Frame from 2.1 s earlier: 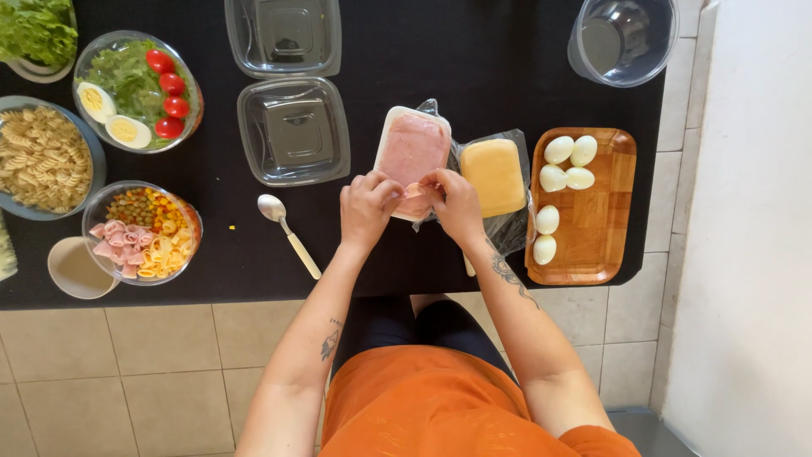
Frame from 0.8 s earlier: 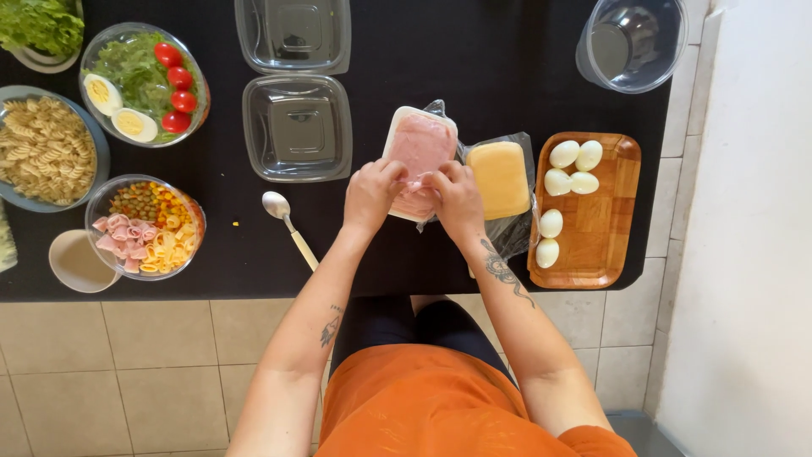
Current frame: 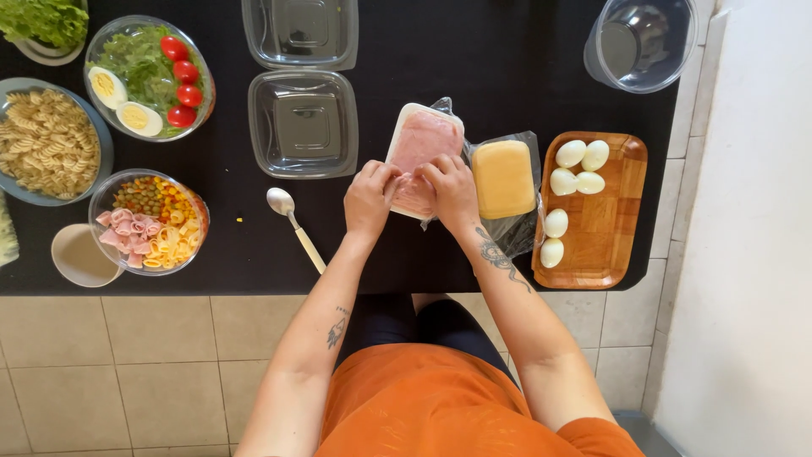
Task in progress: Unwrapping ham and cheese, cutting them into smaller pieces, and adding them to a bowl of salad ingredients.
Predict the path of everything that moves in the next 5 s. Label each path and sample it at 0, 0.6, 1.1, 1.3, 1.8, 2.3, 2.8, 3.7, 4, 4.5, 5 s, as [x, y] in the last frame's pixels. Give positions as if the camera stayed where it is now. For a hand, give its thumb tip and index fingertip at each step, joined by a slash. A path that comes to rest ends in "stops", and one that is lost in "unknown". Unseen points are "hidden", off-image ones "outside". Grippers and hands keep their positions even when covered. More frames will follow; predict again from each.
ham slice: [424, 152] [422, 152] [422, 150] [420, 151] [426, 152] [425, 150] [424, 160] [424, 161] [422, 168] [421, 180] [421, 190]
left hand: [403, 180]/[400, 175] [403, 179]/[395, 175] [399, 184]/[395, 176] [400, 178]/[394, 173] [424, 194]/[417, 164] [423, 178]/[423, 170] [411, 131]/[433, 128] [414, 140]/[418, 130] [411, 148]/[409, 147] [410, 159]/[407, 156] [409, 181]/[407, 179]
right hand: [416, 177]/[418, 176] [410, 187]/[414, 179] [414, 179]/[414, 175] [421, 181]/[422, 177] [434, 182]/[439, 176] [437, 142]/[441, 158] [441, 143]/[444, 134] [451, 149]/[453, 139] [445, 160]/[444, 156] [439, 173]/[439, 169] [434, 188]/[433, 184]

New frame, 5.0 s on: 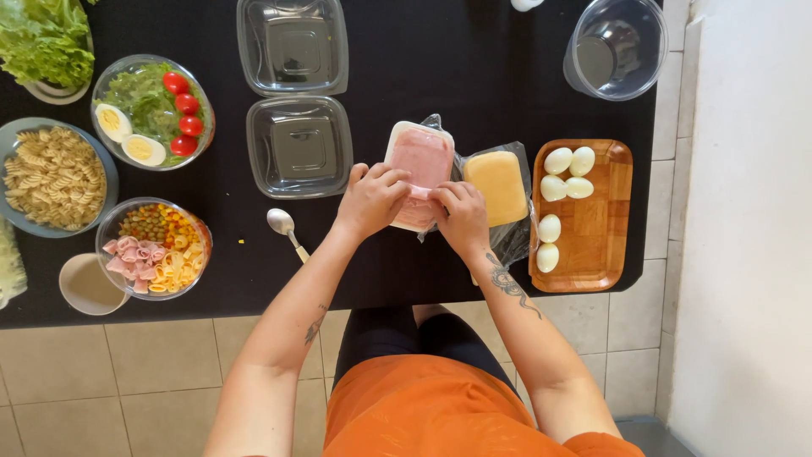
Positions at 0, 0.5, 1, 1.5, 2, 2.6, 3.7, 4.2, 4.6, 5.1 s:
ham slice: [417, 203] [419, 208] [423, 213] [325, 249] [153, 320] [61, 304] [84, 280] [81, 281] [101, 274] [112, 270]
small knife with cream handle: hidden hidden hidden [466, 253] [255, 304] outside outside outside outside [20, 321]
left hand: [406, 195]/[404, 193] [402, 203]/[403, 197] [418, 223]/[421, 206] [301, 259]/[312, 245] [89, 331]/[114, 320] outside/[21, 313] [22, 302]/[37, 291] [25, 300]/[30, 290] [51, 285]/[53, 280] [83, 291]/[73, 277]
right hand: [430, 201]/[429, 196] [426, 211]/[429, 199] [445, 237]/[464, 221] [468, 271]/[476, 262] [292, 305]/[285, 291] [7, 306]/[34, 332] [43, 287]/[68, 317] [6, 297]/[44, 327] [51, 285]/[69, 321] [70, 288]/[99, 315]

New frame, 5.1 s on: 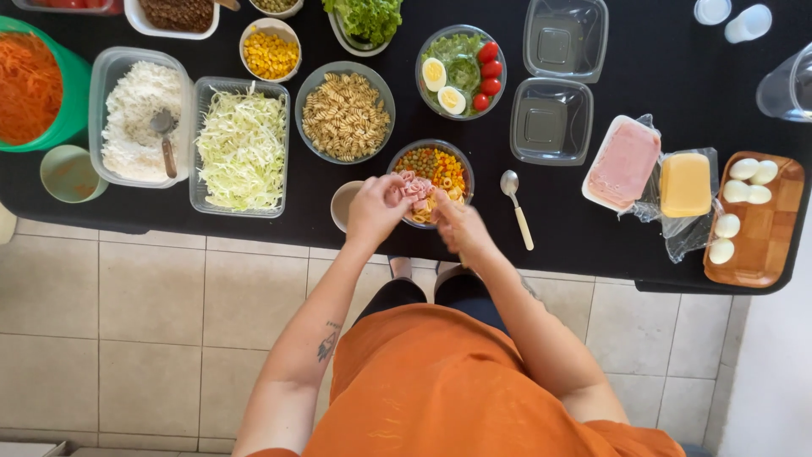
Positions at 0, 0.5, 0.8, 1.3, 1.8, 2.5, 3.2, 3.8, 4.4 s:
ham slice: [401, 193] hidden hidden hidden [621, 167] [621, 167] hidden hidden hidden
small knife with cream handle: [431, 203] [498, 195] [598, 239] [761, 230] [730, 197] [733, 180] [737, 160] [618, 187] [448, 182]
stack of yellow cheese slices: [685, 184] [685, 184] [685, 184] [685, 184] [685, 182] [724, 186] [635, 163] stops
left hand: [411, 200]/[403, 188] [436, 188]/[424, 171] [531, 192]/[547, 178] [652, 170]/[666, 162] [693, 190]/[654, 177] [739, 187]/[711, 175] [595, 218]/[589, 208] [434, 206]/[432, 189] [435, 224]/[432, 206]
right hand: [439, 189]/[434, 219] [483, 211]/[486, 206] [575, 247]/[580, 243] [736, 240]/[743, 241] [708, 196]/[729, 188] [780, 188]/[774, 189] [699, 171]/[711, 165] [579, 196]/[585, 184] [463, 205]/[457, 188]

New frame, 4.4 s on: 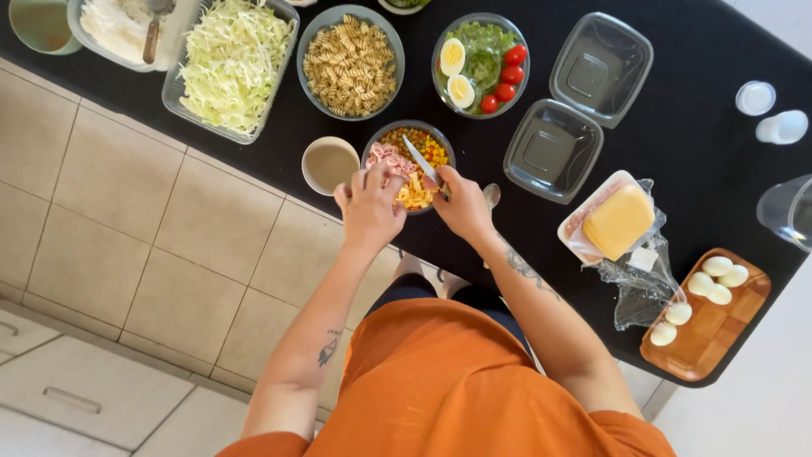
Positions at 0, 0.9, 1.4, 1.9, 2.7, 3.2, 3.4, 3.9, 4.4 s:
small knife with cream handle: [428, 168] [671, 343] [720, 291] [707, 276] [708, 291] [744, 183] [754, 228] [787, 276] [736, 312]
stack of yellow cheese slices: [619, 221] [619, 221] [619, 221] [619, 221] [619, 221] [619, 221] [619, 221] [684, 238] [715, 260]
clear plastic wrap with number label: [641, 279] [641, 279] [653, 274] [645, 268] [672, 279] [647, 222] [668, 235] [704, 245] [701, 263]
white tray of sliced ham: [605, 218] [605, 218] [605, 218] [605, 218] [605, 218] [605, 218] [605, 218] [672, 240] [709, 266]
left hand: [399, 206]/[401, 186] [672, 319]/[677, 302] [643, 292]/[663, 278] [626, 330]/[647, 323] [690, 292]/[688, 283] [600, 212]/[587, 204] [631, 238]/[642, 227] [648, 239]/[639, 223] [605, 269]/[599, 260]
right hand: [434, 196]/[434, 177] [670, 319]/[669, 311] [686, 297]/[694, 295] [679, 285]/[694, 278] [692, 309]/[705, 299] [717, 206]/[735, 194] [727, 243]/[735, 227] [761, 291]/[766, 272] [723, 340]/[739, 323]

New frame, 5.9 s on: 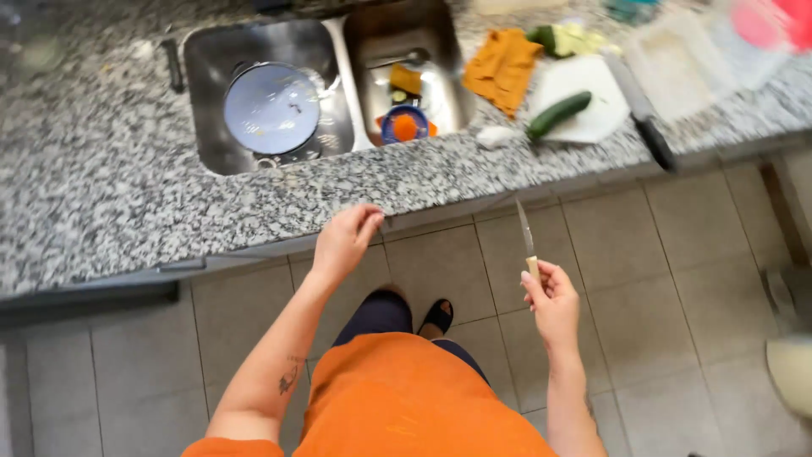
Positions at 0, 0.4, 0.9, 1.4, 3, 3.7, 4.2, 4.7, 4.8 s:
small knife with cream handle: [529, 248] [436, 69] outside [406, 1] outside [470, 133] [548, 261] outside outside
left hand: [381, 220]/[381, 214] outside outside [415, 4]/[415, 22] outside [321, 66]/[330, 46] unknown
right hand: [525, 274]/[532, 264] [444, 81]/[447, 82] [406, 6]/[412, 12] [412, 19]/[418, 14] outside [449, 104]/[440, 89] [545, 298]/[548, 281] outside outside

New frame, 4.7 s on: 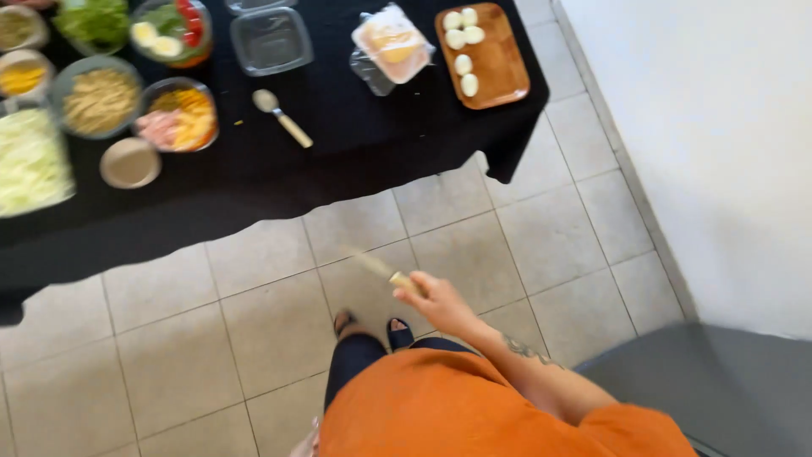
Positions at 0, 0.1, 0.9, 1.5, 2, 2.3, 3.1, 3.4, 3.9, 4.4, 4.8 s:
small knife with cream handle: [387, 273] [454, 255] [692, 111] [643, 91] [635, 96] [632, 100] [632, 107] [695, 104] [669, 48] [459, 3] outside
peeled boiled egg: [463, 65] [463, 65] [628, 59] [649, 61] [644, 66] [642, 68] [645, 71] [639, 74] [644, 49] [443, 20] outside
right hand: [396, 296]/[408, 299] [442, 262]/[452, 272] [705, 123]/[702, 121] [657, 109]/[649, 91] [652, 115]/[642, 95] [650, 118]/[638, 99] [643, 123]/[636, 108] [704, 111]/[697, 96] [640, 62]/[655, 62] [445, 36]/[457, 27] [316, 16]/[321, 5]

